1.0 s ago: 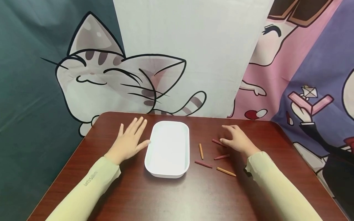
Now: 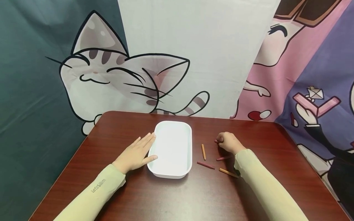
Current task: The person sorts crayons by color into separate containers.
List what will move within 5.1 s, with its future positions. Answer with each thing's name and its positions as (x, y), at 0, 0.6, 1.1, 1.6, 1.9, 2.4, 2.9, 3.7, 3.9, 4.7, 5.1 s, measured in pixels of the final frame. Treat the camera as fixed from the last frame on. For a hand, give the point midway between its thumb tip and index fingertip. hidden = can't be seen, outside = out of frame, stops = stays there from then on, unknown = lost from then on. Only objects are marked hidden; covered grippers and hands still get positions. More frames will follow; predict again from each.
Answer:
dark red crayon: (217, 142) (219, 137) (212, 136) (194, 129) (182, 127) (169, 131) (164, 140) (162, 142) stops
right hand: (219, 143) (218, 138) (211, 131) (194, 125) (182, 123) (168, 128) (164, 138) (162, 135) (165, 129) (198, 138) (204, 145)

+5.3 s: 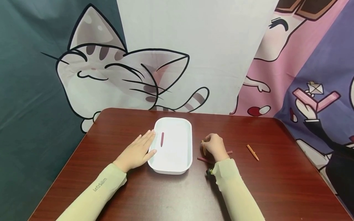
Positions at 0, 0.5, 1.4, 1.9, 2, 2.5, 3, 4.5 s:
orange crayon: (204, 148) (203, 147) (205, 146) (201, 137) (199, 135) (186, 126) (172, 124) (164, 140)
right hand: (204, 144) (202, 145) (203, 141) (201, 131) (199, 130) (185, 121) (171, 120) (166, 131)

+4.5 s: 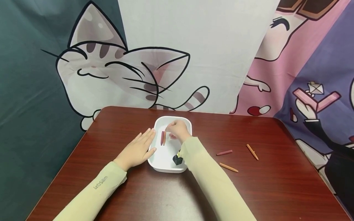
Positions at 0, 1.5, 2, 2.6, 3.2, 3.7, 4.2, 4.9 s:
dark red crayon: (225, 153) hidden (222, 153) (221, 153) (218, 148) (211, 144) (195, 133) (171, 125)
right hand: (166, 130) (217, 151) (220, 156) (221, 156) (218, 151) (208, 141) (195, 129) (170, 121)

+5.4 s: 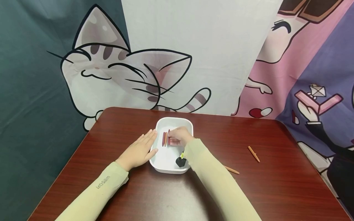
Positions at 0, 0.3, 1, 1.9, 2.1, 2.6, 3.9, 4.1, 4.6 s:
dark red crayon: (206, 161) (206, 161) (206, 161) (206, 161) (206, 161) (202, 160) (201, 155) (204, 149) (203, 143)
right hand: (168, 135) (169, 137) (170, 131) (198, 143) (201, 151) (203, 161) (203, 157) (204, 151) (202, 140)

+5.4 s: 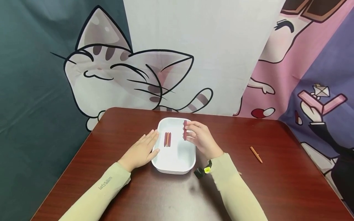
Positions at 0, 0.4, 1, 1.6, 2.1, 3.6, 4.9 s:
dark red crayon: (185, 130) (177, 125) (173, 134) (175, 139) stops
orange crayon: (240, 174) (240, 174) (240, 174) (240, 174) (240, 174) hidden (224, 166)
right hand: (185, 126) (177, 121) (173, 131) (174, 135) (174, 133) (210, 159) (226, 169)

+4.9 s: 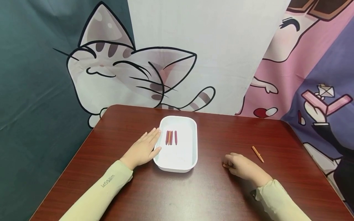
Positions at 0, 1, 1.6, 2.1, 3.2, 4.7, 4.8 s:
orange crayon: (226, 165) (213, 153) (193, 136) (181, 125) (179, 139) stops
right hand: (228, 168) (211, 148) (192, 131) (181, 122) (180, 134) (211, 133) (217, 136)

